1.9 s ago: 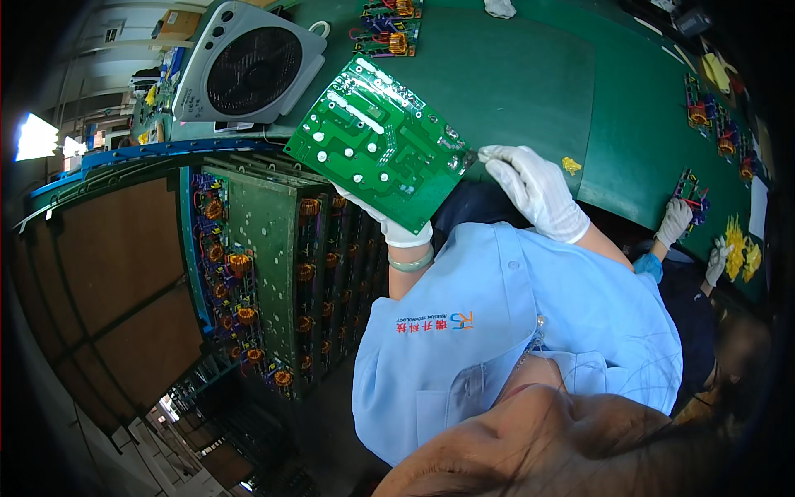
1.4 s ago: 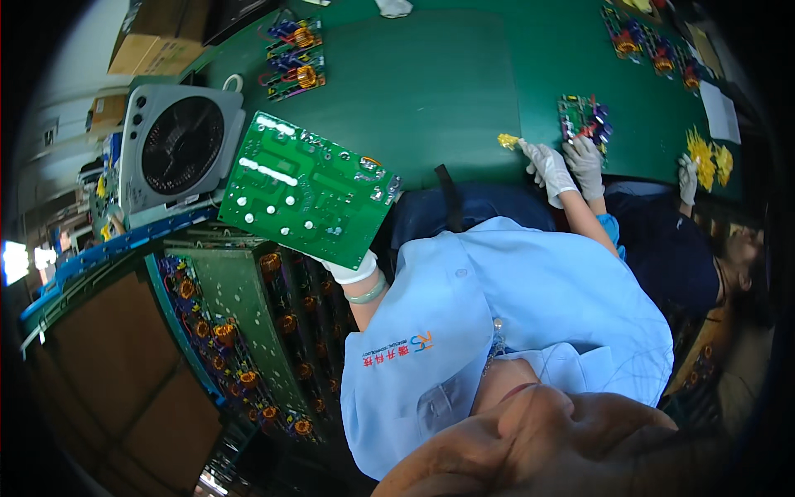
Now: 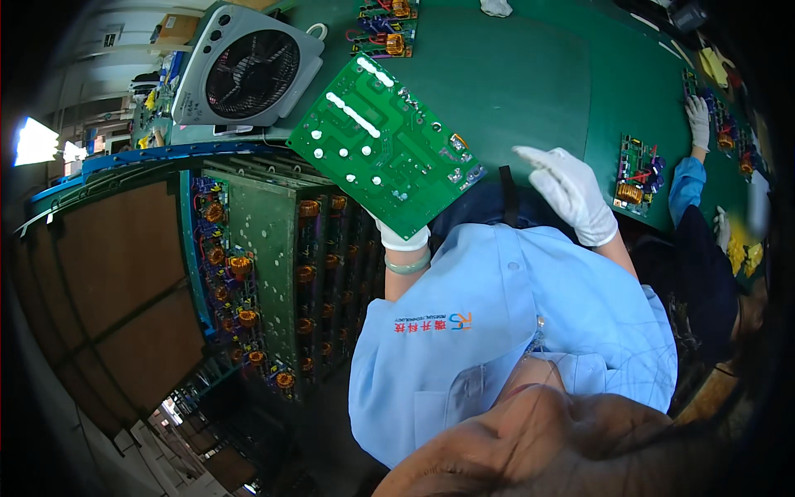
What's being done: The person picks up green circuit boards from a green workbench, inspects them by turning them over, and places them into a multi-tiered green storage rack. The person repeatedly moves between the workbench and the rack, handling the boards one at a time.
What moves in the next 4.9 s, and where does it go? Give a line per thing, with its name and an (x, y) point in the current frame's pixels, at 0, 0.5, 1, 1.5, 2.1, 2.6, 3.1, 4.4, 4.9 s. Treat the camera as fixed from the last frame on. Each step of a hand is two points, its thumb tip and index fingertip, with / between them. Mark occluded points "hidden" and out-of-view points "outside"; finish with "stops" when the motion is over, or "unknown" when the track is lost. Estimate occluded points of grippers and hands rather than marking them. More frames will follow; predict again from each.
green circuit board with copper coil: (385, 145) (388, 137) (390, 138) (389, 137) (402, 136) (418, 129) (424, 127) (278, 235) (268, 328)
small blade with white-wrapped handle: (563, 152) (491, 171) (525, 141) (526, 146) (528, 152) (520, 141) (525, 140) (287, 198) (272, 301)
left hand: (366, 190)/(386, 159) (368, 184)/(391, 153) (367, 185)/(391, 154) (370, 187)/(390, 157) (391, 189)/(406, 164) (373, 172)/(408, 141) (375, 169)/(413, 136) (282, 260)/(273, 243) (376, 315)/(380, 311)
right hand: (533, 176)/(524, 149) (506, 189)/(502, 151) (527, 159)/(528, 127) (530, 168)/(519, 134) (512, 161)/(499, 144) (507, 151)/(489, 142) (514, 149)/(494, 143) (305, 239)/(292, 216) (286, 317)/(268, 312)

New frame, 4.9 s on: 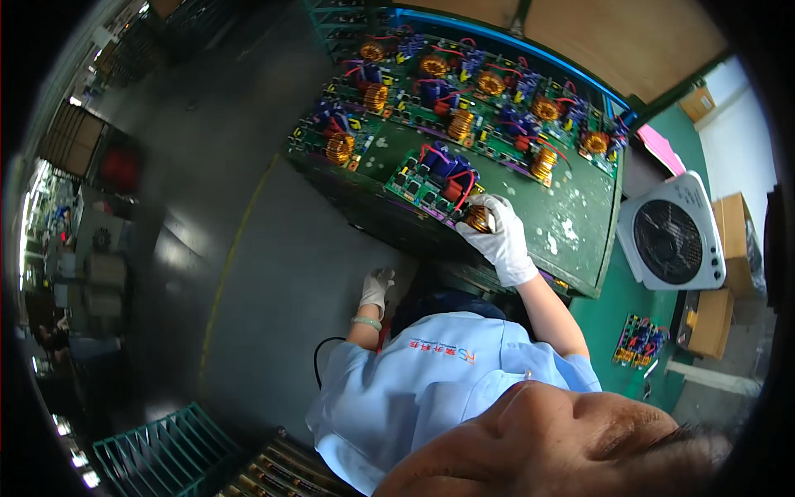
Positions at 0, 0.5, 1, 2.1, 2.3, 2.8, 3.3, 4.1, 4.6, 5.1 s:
green circuit board with copper coil: (445, 189) (410, 162) (406, 163) (404, 158) (411, 159) stops
green circuit board with copper coil: (502, 496) (502, 496) (502, 496) (502, 496) (502, 496) (502, 496) (502, 496) (502, 496) (500, 493) (550, 456)
small blade with white-wrapped handle: (492, 221) (432, 200) (431, 200) (424, 199) (430, 199) (423, 201) (537, 275) (477, 480) (495, 468) (513, 455)
left hand: (389, 268)/(390, 270) (392, 272)/(387, 274) (412, 254)/(410, 258) (415, 260)/(414, 263) (419, 261)/(417, 265) (414, 261)/(413, 265) (450, 269)/(443, 266) (490, 302)/(480, 296) (475, 312)/(464, 306) (460, 302)/(449, 298)
right hand: (460, 229)/(472, 202) (424, 200)/(425, 174) (424, 197)/(429, 164) (417, 198)/(420, 162) (419, 199)/(423, 162) (415, 202)/(421, 162) (528, 259)/(540, 240) (482, 466)/(480, 475) (489, 474)/(489, 483) (528, 450)/(534, 455)

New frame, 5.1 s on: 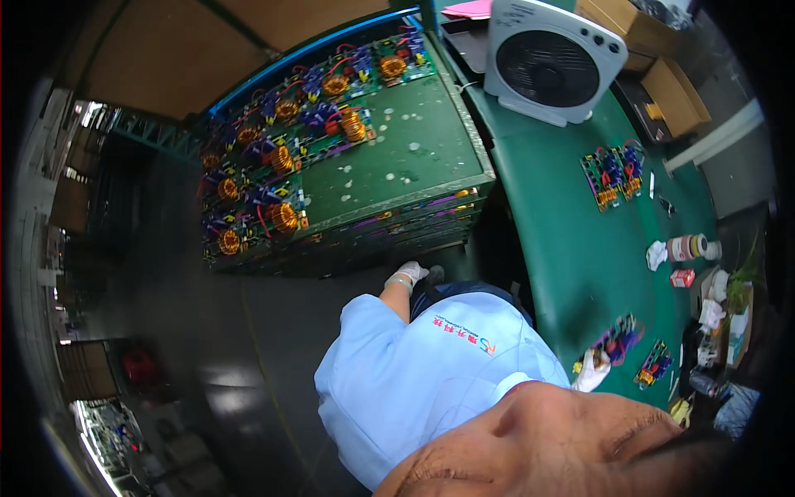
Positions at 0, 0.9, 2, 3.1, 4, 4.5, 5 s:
green circuit board with copper coil: (614, 344) (417, 110) (413, 101) (426, 96) stops
small blade with white-wrapped handle: (579, 367) hidden hidden (539, 287) hidden hidden hidden
left hand: (429, 272)/(420, 275) (379, 297)/(374, 301) (379, 281)/(377, 286) (396, 269)/(393, 273) (466, 255)/(460, 255) (451, 264)/(446, 266) (450, 273)/(446, 273)
right hand: (590, 353)/(601, 353) (466, 128)/(449, 103) (459, 121)/(441, 94) (534, 275)/(538, 267) (577, 376)/(584, 376) (631, 371)/(644, 373) (628, 366)/(636, 366)

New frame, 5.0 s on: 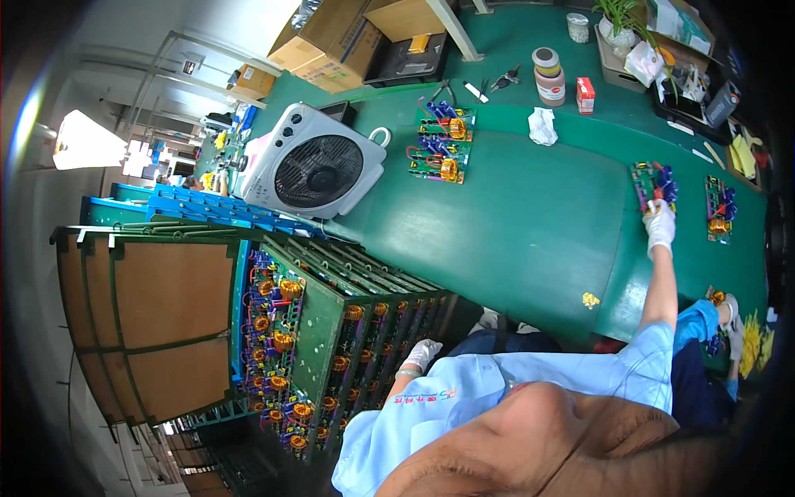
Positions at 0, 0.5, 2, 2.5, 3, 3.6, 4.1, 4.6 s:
green circuit board with copper coil: (655, 190) (534, 255) (513, 259) (515, 260) (515, 261) (511, 257) (511, 254) (505, 253)
small blade with white-wrapped handle: hidden (512, 277) (545, 269) (572, 264) (573, 271) (574, 271) (543, 248) (512, 228)
left hand: (435, 349)/(436, 351) (467, 297)/(474, 297) (515, 258)/(519, 253) (493, 278)/(504, 274) (499, 280)/(507, 283) (501, 279)/(503, 274) (501, 275)/(495, 243) (502, 260)/(495, 236)
right hand: (646, 215)/(651, 204) (520, 280)/(524, 260) (546, 277)/(546, 268) (559, 280)/(556, 277) (560, 287)/(556, 281) (560, 285)/(556, 274) (546, 242)/(546, 236) (508, 243)/(509, 236)

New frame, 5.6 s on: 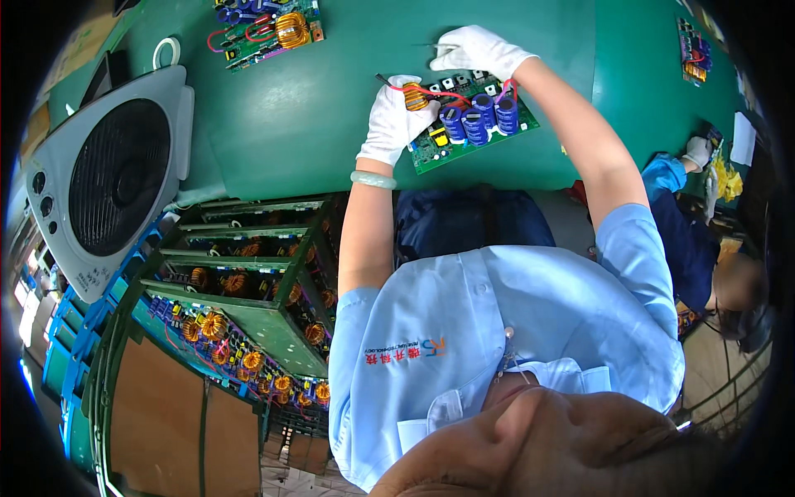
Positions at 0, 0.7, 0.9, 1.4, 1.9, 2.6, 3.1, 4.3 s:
green circuit board with copper coil: (470, 117) (467, 120) (467, 120) (469, 122) (468, 124) (455, 115) (452, 114) (466, 130)
small blade with white-wrapped handle: (442, 46) (457, 52) (478, 44) (482, 47) (477, 75) hidden hidden hidden
left hand: (435, 107)/(415, 81) (432, 109)/(413, 82) (431, 109)/(413, 82) (435, 110)/(414, 82) (432, 111)/(413, 83) (417, 106)/(400, 83) (419, 103)/(402, 81) (432, 135)/(440, 113)
right hand: (436, 69)/(448, 59) (460, 75)/(468, 59) (476, 66)/(481, 63) (476, 75)/(491, 62) (479, 93)/(484, 81) (498, 84)/(495, 75) (495, 91)/(493, 76) (504, 147)/(507, 121)

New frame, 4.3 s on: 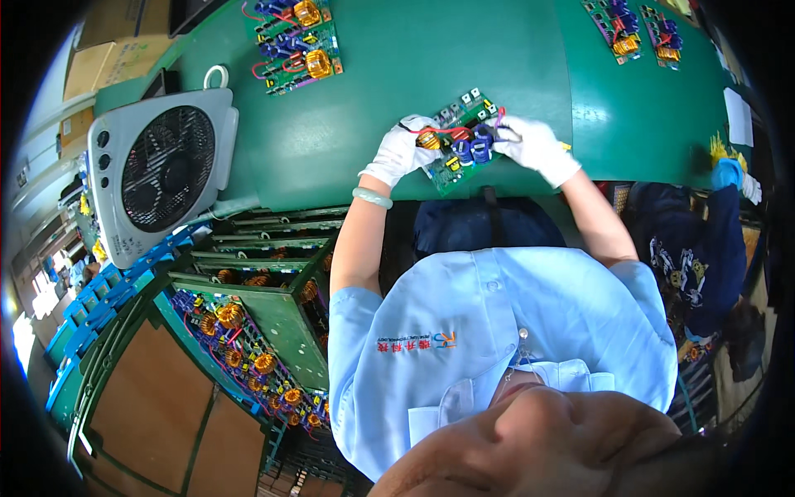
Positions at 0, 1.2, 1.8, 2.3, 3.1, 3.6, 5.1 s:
green circuit board with copper coil: (460, 139) (421, 208) (425, 212) (396, 186) (355, 193) (354, 191) (347, 192)
small blade with white-wrapped handle: hidden (596, 176) (588, 219) (549, 243) (467, 286) (502, 253) hidden
left hand: (433, 146)/(437, 126) (420, 229)/(409, 209) (418, 239)/(410, 225) (425, 240)/(422, 231) (410, 237)/(401, 229) (404, 236)/(392, 229) (392, 241)/(390, 237)
right hand: (494, 149)/(494, 128) (563, 179)/(535, 155) (553, 223)/(540, 196) (589, 218)/(559, 177) (473, 301)/(470, 274) (506, 270)/(490, 245) (520, 235)/(500, 187)

